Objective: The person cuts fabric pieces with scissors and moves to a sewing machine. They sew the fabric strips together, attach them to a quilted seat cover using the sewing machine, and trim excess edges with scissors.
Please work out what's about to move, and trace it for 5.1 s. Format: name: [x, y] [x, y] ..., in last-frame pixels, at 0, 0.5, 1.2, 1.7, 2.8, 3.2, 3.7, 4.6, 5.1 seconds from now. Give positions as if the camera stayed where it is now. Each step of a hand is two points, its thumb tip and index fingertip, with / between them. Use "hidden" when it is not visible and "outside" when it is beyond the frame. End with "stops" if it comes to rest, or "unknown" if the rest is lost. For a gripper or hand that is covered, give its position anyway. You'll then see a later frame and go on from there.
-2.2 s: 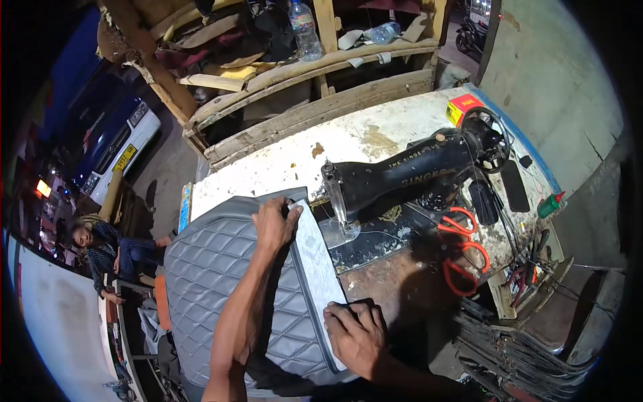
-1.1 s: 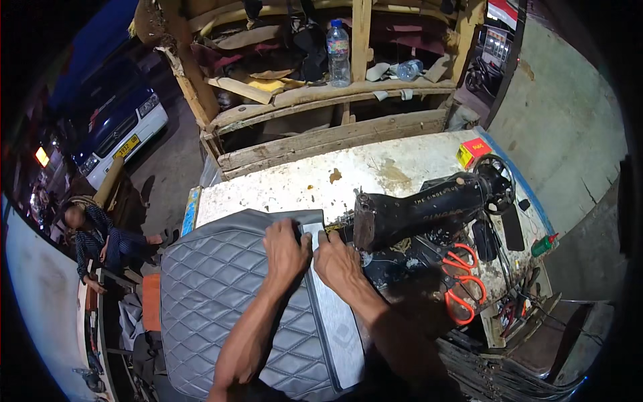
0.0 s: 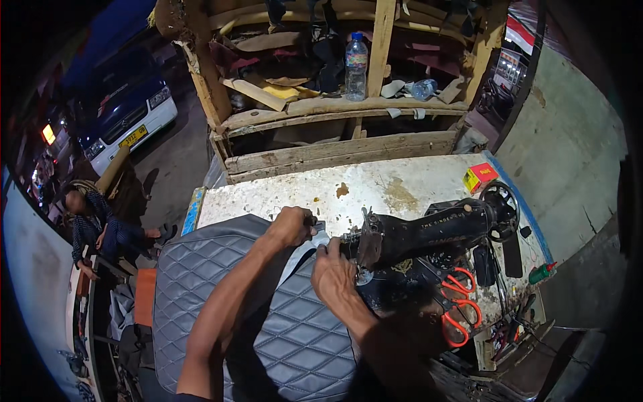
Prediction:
light gray fabric strip with dark piping: [283, 276] [283, 262] [277, 261] [273, 264] [254, 262] [248, 271] stops
left hand: [313, 232]/[308, 222] [311, 233]/[313, 226] [309, 233]/[308, 226] [310, 233]/[306, 227] [312, 239]/[309, 238] [306, 239]/[313, 225] stops
right hand: [319, 259]/[322, 252] [316, 264]/[315, 250] [312, 270]/[315, 253] [314, 269]/[314, 249] [314, 273]/[315, 263] [321, 290]/[331, 268] [320, 289]/[327, 269] stops

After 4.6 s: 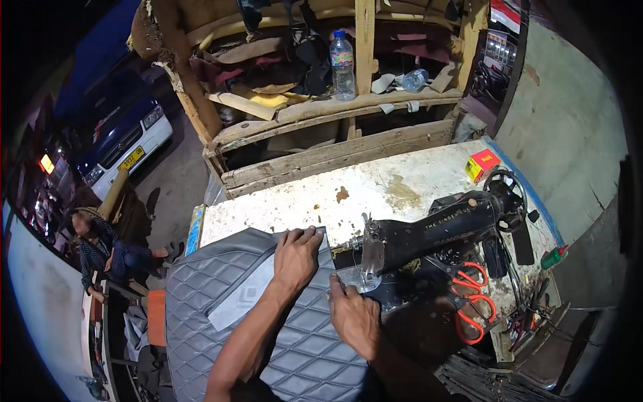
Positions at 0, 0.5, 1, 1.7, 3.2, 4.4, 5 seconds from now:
gray quilted seat cover: [263, 315] [265, 318] [267, 319] [277, 347] stops
light gray fabric strip with dark piping: [256, 282] [254, 280] [254, 281] [281, 323] [290, 332] stops
left hand: [313, 246]/[319, 233] [310, 247]/[318, 233] [310, 248]/[318, 237] [344, 292]/[351, 276] [355, 302]/[361, 282] stops
right hand: [330, 298]/[335, 278] [329, 296]/[333, 277] [328, 296]/[333, 277] [365, 342]/[369, 325] [400, 294]/[393, 276] [353, 236]/[346, 230] [374, 222]/[366, 221]

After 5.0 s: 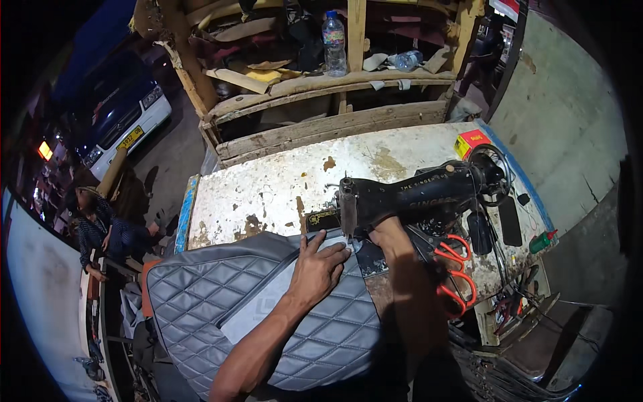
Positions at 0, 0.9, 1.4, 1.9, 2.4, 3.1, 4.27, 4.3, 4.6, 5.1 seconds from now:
light gray fabric strip with dark piping: [274, 291] [283, 290] [279, 293] [279, 294] [276, 294] [279, 291] [311, 276] [311, 276] [311, 276] [275, 287]
left hand: [337, 267]/[346, 252] [344, 265]/[354, 254] [341, 272]/[351, 261] [344, 273]/[354, 263] [337, 271]/[346, 260] [347, 242]/[340, 240] [345, 166]/[348, 170] [341, 166]/[344, 168] [313, 210]/[312, 204] [336, 268]/[347, 257]
right hand: [362, 191]/[354, 190] [497, 143]/[504, 152] [487, 136]/[492, 147] [509, 147]/[509, 159] [425, 228]/[423, 219] [377, 252]/[371, 242] [374, 255]/[377, 254] [369, 255]/[373, 255] [369, 260]/[362, 249] [370, 266]/[360, 253]

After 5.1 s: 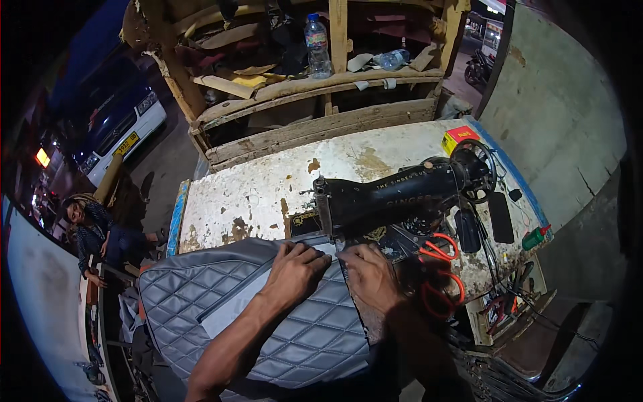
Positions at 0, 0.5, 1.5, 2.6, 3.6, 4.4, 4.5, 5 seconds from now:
gray quilted seat cover: [255, 314] [256, 312] [252, 306] [257, 301] [251, 302] [256, 301] [254, 301] [242, 298]
light gray fabric strip with dark piping: [258, 288] [258, 290] [256, 275] [256, 279] [278, 297] [332, 321] [332, 316] [312, 298]
left hand: [318, 269]/[329, 258] [325, 276]/[337, 262] [316, 264]/[325, 252] [318, 255]/[323, 246] [330, 262]/[331, 254] [344, 275]/[339, 256] [336, 275]/[335, 260] [272, 278]/[274, 256]
right hand: [352, 266]/[341, 253] [343, 195]/[343, 190] [342, 265]/[345, 258] [348, 232]/[348, 223] [335, 197]/[337, 187] [335, 193]/[331, 190] [333, 206]/[336, 202] [328, 367]/[302, 344]

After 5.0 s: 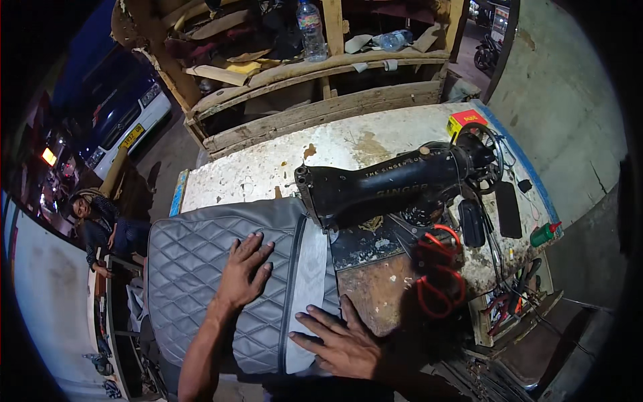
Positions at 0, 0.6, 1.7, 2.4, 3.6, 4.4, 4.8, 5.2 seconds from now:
gray quilted seat cover: [243, 286] [242, 290] [244, 293] [246, 296] [247, 292] [249, 275] [250, 265] [251, 260]
light gray fabric strip with dark piping: [308, 289] [319, 305] [322, 304] [321, 308] [322, 303] [319, 283] [320, 274] [319, 261]
left hand: [268, 268]/[271, 246] [302, 292]/[311, 271] [319, 317]/[326, 292] [287, 284]/[324, 276] [291, 306]/[328, 294] [295, 285]/[325, 269] [289, 271]/[324, 255] [289, 259]/[320, 243]
right hand: [320, 360]/[294, 336] [326, 368]/[313, 357] [336, 374]/[337, 362] [345, 386]/[325, 368] [349, 386]/[328, 367] [352, 372]/[334, 350] [349, 363]/[336, 339] [344, 344]/[336, 318]

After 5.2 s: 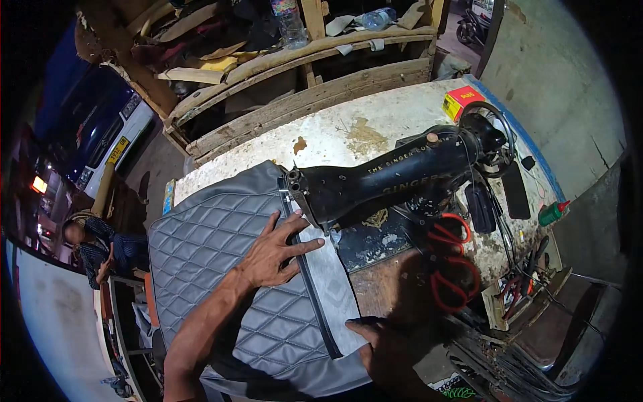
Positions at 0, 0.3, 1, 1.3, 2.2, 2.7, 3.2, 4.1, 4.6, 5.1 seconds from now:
gray quilted seat cover: [251, 271] [252, 268] [243, 276] [251, 278] [251, 281] [250, 273] [248, 265] [239, 273] [236, 247] [249, 260]
light gray fabric strip with dark piping: [323, 263] [323, 259] [316, 249] [319, 252] [317, 257] [315, 248] [314, 240] [306, 234] [315, 238] [311, 231]
left hand: [291, 264]/[322, 243] [291, 257]/[321, 236] [306, 306]/[342, 287] [312, 326]/[350, 306] [305, 324]/[340, 310] [306, 323]/[339, 308] [303, 307]/[338, 294] [165, 328]/[165, 334] [145, 280]/[137, 274] [309, 294]/[326, 275]
right hand: [360, 347]/[349, 322] [363, 340]/[352, 316] [362, 330]/[349, 310] [357, 336]/[350, 318] [350, 342]/[350, 324] [348, 338]/[349, 323] [349, 319]/[348, 306] [350, 298]/[350, 289] [340, 306]/[340, 295] [338, 308]/[342, 300]

